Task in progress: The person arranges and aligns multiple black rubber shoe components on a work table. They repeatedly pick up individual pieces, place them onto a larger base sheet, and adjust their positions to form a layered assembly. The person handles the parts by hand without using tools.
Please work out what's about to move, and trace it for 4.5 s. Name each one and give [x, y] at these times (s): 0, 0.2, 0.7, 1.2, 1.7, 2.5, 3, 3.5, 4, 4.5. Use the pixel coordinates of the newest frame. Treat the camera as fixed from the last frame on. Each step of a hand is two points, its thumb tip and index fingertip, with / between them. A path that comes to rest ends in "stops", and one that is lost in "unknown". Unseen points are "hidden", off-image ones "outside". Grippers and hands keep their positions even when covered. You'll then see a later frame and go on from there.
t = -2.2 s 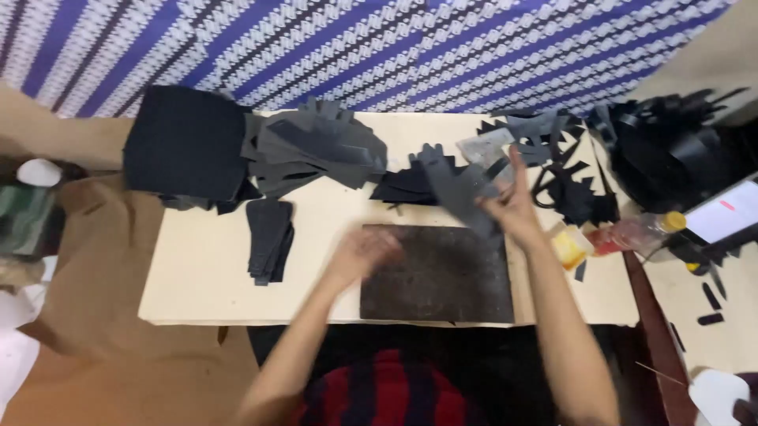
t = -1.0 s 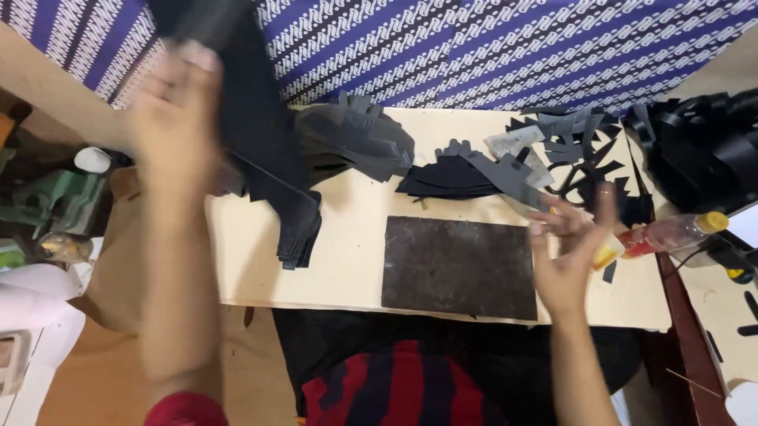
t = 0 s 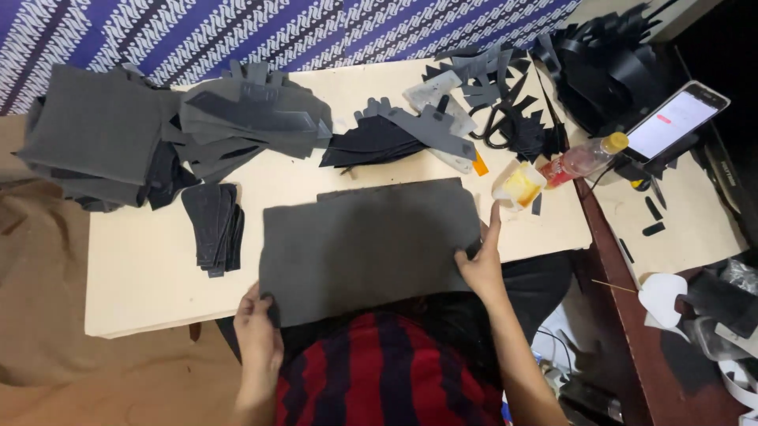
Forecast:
large dark grey base sheet: [370, 251] [367, 251] [378, 250] [349, 244] [340, 249] [334, 251] [322, 248] [320, 246] [339, 244] [341, 245]
black winged rubber shoe piece with tab: [431, 129] [431, 129] [431, 129] [431, 129] [425, 124] [427, 212] [418, 229] stops
left hand: [269, 291]/[266, 283] [281, 273]/[278, 265] [314, 274]/[317, 247] [265, 273]/[267, 250] [252, 279]/[225, 253] [333, 217]/[349, 216] [346, 226]/[353, 217] [385, 196]/[385, 190] [419, 164]/[407, 175] [407, 169]/[415, 172]
right hand: [458, 255]/[497, 198] [453, 236]/[489, 188] [424, 236]/[461, 185] [421, 231]/[446, 183] [433, 154]/[427, 120] [454, 218]/[488, 178] [441, 238]/[469, 211] [446, 239]/[473, 212] stops

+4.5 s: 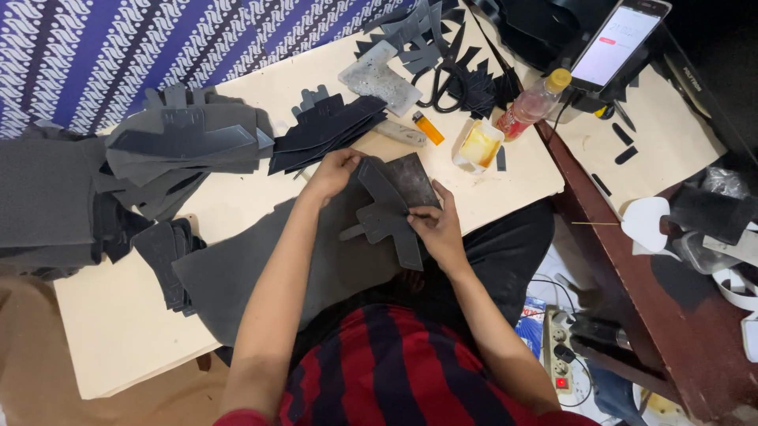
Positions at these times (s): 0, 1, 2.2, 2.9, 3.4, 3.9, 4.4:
large dark grey base sheet: [310, 251] [295, 254] [290, 256] [290, 256] [290, 256] [290, 256] [306, 258]
left hand: [359, 157]/[369, 157] [367, 154]/[366, 153] [418, 217]/[402, 182] [401, 186]/[373, 158] [403, 190]/[374, 153] [432, 205]/[409, 170] [383, 170]/[365, 157]
right hand: [411, 216]/[434, 182] [410, 225]/[435, 190] [430, 220]/[460, 192] [401, 240]/[420, 199] [485, 248]/[489, 207] [476, 228]/[500, 202] [400, 241]/[431, 197]

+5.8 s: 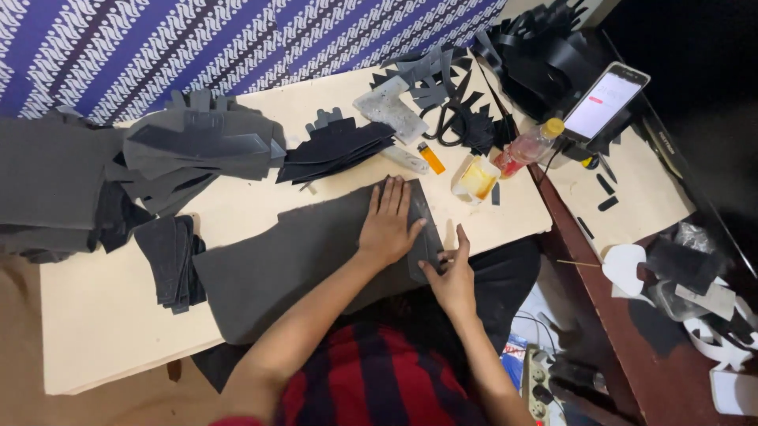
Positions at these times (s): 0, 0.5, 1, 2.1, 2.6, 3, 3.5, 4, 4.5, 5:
large dark grey base sheet: [310, 260] [316, 254] [316, 254] [319, 257] [313, 251] [319, 244] [321, 251] [312, 254] [302, 254] [287, 262]
black winged rubber shoe piece with tab: [417, 233] [419, 226] [419, 223] [398, 223] [389, 223] [406, 234] [390, 225] stops
left hand: [425, 220]/[408, 186] [424, 193]/[392, 157] [410, 214]/[406, 190] [337, 219]/[322, 200] [287, 304]/[239, 297] [257, 260]/[251, 237] [255, 282]/[236, 263] [249, 278]/[202, 244] [231, 288]/[183, 266] [316, 224]/[315, 209]
right hand: [424, 265]/[462, 228] [449, 261]/[496, 234] [431, 246]/[465, 221] [411, 243]/[450, 205] [400, 218]/[428, 174] [423, 226]/[462, 175] [407, 217]/[436, 168] [405, 220]/[427, 178] [450, 194]/[475, 169] [445, 182]/[467, 185]

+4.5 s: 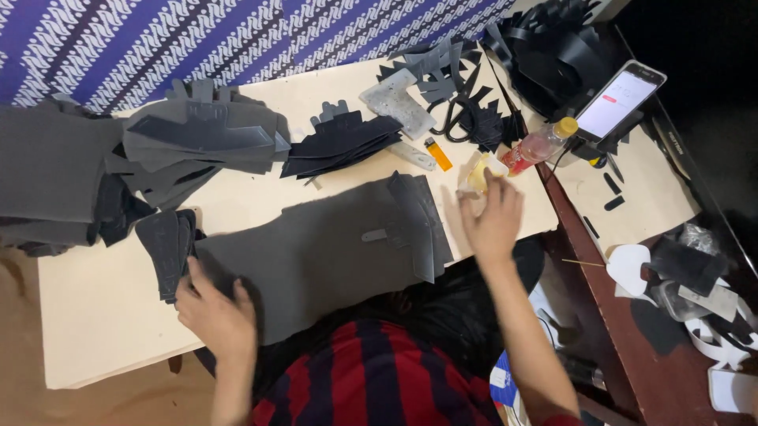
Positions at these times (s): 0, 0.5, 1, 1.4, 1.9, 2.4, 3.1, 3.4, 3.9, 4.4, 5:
large dark grey base sheet: [317, 258] [264, 308] stops
black winged rubber shoe piece with tab: [343, 136] [343, 136] [346, 133] [307, 114] [344, 229] [350, 270] [339, 263] [331, 247] [360, 253] [358, 258] [342, 258]
left hand: [236, 283]/[188, 261] [324, 221]/[323, 205] [348, 156]/[342, 131] [286, 111]/[277, 113] [357, 237]/[355, 218] [371, 281]/[386, 253] [355, 273]/[357, 244] [336, 253]/[355, 248] [355, 266]/[360, 234] [351, 272]/[360, 242] [291, 236]/[297, 228]
right hand: [462, 194]/[487, 169] [455, 181]/[476, 183] [486, 190]/[492, 184] [481, 194]/[495, 189] [489, 305]/[471, 245] [409, 327]/[397, 262] [508, 322]/[458, 289] [523, 334]/[514, 280] [393, 308]/[369, 252] [381, 303]/[364, 244] [418, 301]/[466, 199]

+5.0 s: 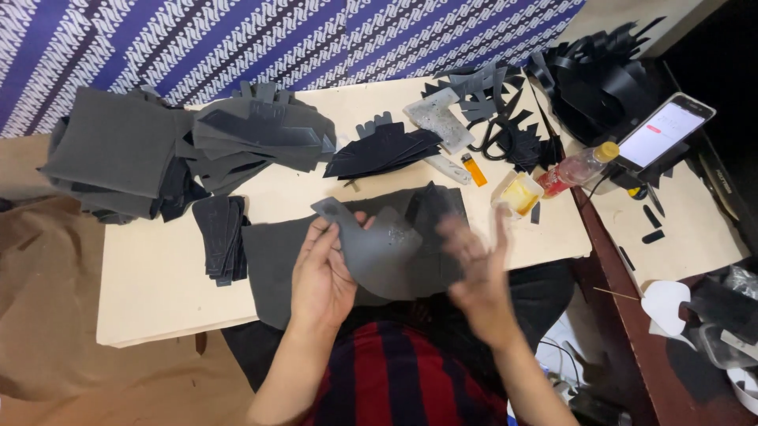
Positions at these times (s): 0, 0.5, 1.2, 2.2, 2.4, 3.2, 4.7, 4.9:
large dark grey base sheet: [332, 251] [332, 251] [332, 251] [332, 251] [332, 251] [373, 247] [346, 240] [346, 240]
black winged rubber shoe piece with tab: [431, 219] [431, 219] [431, 219] [431, 219] [431, 219] [448, 230] [441, 201] [441, 201]
black winged rubber shoe piece with tab: [379, 248] [370, 235] [357, 238] [429, 215] [489, 213] [572, 254] [400, 241] [396, 242]
left hand: [334, 225]/[339, 219] [380, 263]/[381, 223] [381, 261]/[371, 222] [417, 283]/[414, 221] [443, 268]/[429, 222] [439, 223]/[452, 212] [396, 254]/[390, 254] [396, 246]/[387, 240]
right hand: [449, 295]/[502, 207] [421, 271]/[472, 206] [413, 301]/[408, 258] [422, 244]/[466, 205] [517, 232]/[589, 202] [607, 276]/[690, 276] [427, 240]/[452, 207] [418, 242]/[442, 209]

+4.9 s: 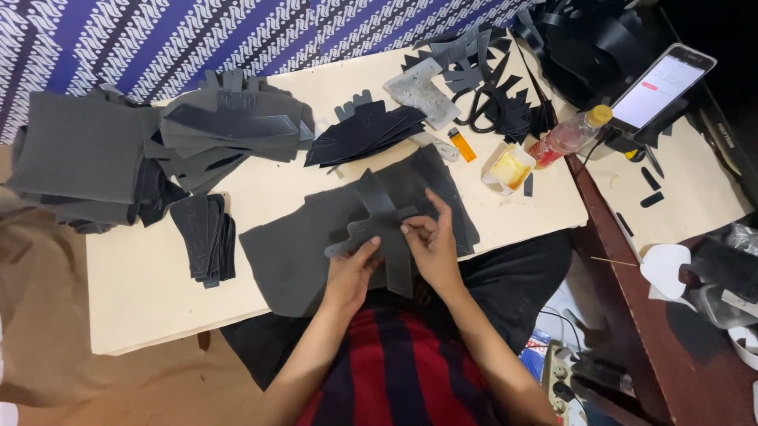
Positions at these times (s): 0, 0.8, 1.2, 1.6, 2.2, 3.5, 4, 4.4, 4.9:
black winged rubber shoe piece with tab: [385, 231] [371, 232] [391, 220] [394, 213] [396, 213] [393, 212] [374, 198] [384, 203] [389, 211]
left hand: [384, 235]/[376, 229] [375, 233]/[358, 223] [394, 219]/[364, 215] [391, 217]/[377, 210] [394, 215]/[383, 208] [393, 217]/[367, 217] [371, 206]/[352, 200] [384, 211]/[368, 201] [386, 215]/[373, 207]
right hand: [407, 229]/[430, 192] [404, 220]/[399, 181] [422, 206]/[441, 164] stops

